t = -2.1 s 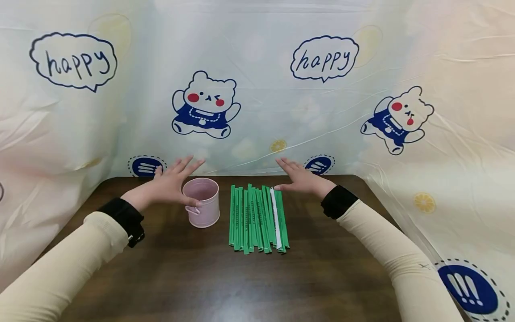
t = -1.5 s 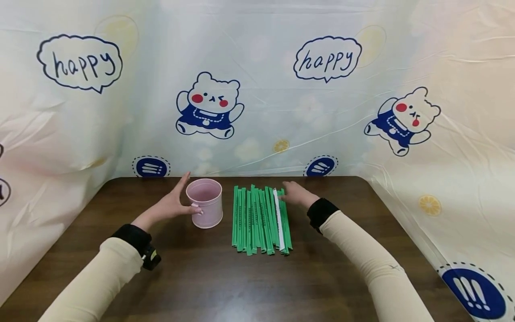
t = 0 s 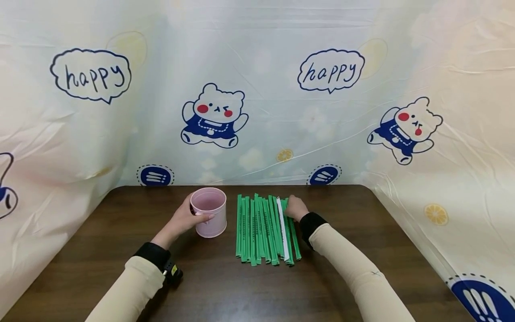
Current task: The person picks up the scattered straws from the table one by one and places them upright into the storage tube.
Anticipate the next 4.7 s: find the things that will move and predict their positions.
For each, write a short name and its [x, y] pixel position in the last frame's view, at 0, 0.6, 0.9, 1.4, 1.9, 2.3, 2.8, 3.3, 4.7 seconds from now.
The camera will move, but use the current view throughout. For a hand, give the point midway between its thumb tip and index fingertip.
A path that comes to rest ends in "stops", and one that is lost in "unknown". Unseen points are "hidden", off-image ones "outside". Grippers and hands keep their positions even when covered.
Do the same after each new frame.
green wrapped straw: [295, 230] [301, 200] [287, 173] [244, 147] [214, 165] [216, 186] [218, 192] [220, 191] [209, 190]
right hand: [282, 205] [289, 178] [279, 152] [238, 128] [204, 146] [210, 169] [213, 178] [216, 177] [282, 210]

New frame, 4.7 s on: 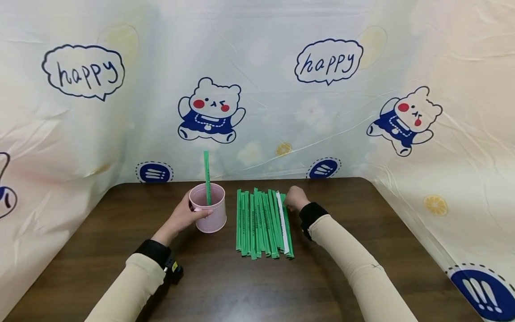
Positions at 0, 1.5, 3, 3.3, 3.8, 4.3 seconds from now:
green wrapped straw: [288, 226] [284, 181] [212, 178] [209, 185] [213, 185] [215, 185]
right hand: [281, 205] [272, 154] [206, 158] [201, 168] [207, 169] [232, 166]

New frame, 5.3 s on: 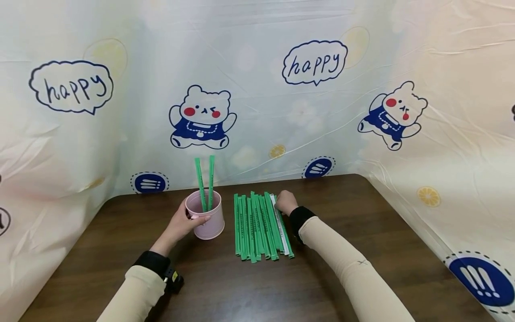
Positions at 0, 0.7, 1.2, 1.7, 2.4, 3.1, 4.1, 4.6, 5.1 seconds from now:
green wrapped straw: [285, 228] [283, 232] [285, 219] [276, 172] [218, 151] [214, 188] stops
white wrapped straw: [280, 224] [280, 224] [280, 224] [280, 224] [280, 224] [280, 224] [280, 224] [280, 224] [277, 235]
right hand: [274, 205] [269, 209] [272, 196] [267, 147] [213, 127] [207, 169] [226, 176] [260, 195] [271, 207]

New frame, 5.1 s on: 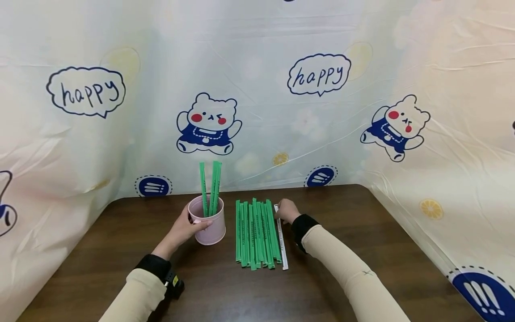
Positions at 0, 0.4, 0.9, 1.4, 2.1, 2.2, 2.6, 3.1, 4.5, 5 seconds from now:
white wrapped straw: [281, 236] [286, 237] [286, 235] [287, 230] [287, 207] [284, 201] [274, 170] [256, 156] [212, 187] [215, 193]
right hand: [273, 214] [272, 217] [274, 215] [275, 211] [277, 182] [275, 177] [269, 147] [251, 131] [203, 165] [206, 177]

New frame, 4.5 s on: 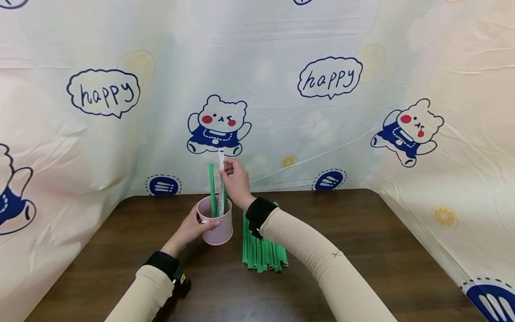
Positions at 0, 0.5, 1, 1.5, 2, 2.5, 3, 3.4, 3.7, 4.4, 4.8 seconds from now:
white wrapped straw: [221, 187] [224, 194] stops
green wrapped straw: hidden hidden hidden hidden [282, 233] [282, 233] [283, 235] [284, 230] [288, 218] [291, 162] [269, 144]
right hand: [213, 166] [215, 178] [220, 181] [233, 170] [266, 184] [272, 212] [273, 214] [273, 212] [279, 198] [285, 144] [263, 127]

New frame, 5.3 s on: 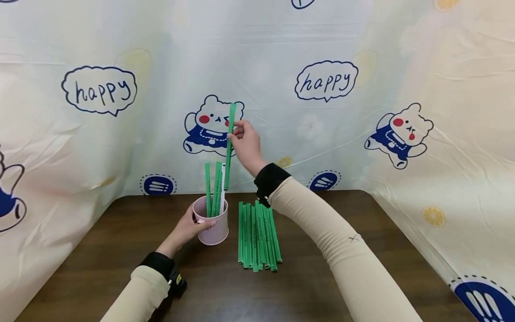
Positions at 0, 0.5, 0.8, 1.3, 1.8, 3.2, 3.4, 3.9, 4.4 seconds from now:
green wrapped straw: [229, 147] [211, 178] [210, 191] [211, 195] stops
green wrapped straw: [275, 232] hidden hidden hidden hidden [276, 231] [277, 231] [281, 232] [287, 206]
right hand: [223, 129] [203, 164] [202, 178] [204, 187] [224, 173] [266, 219] [265, 219] [269, 215] [281, 189]

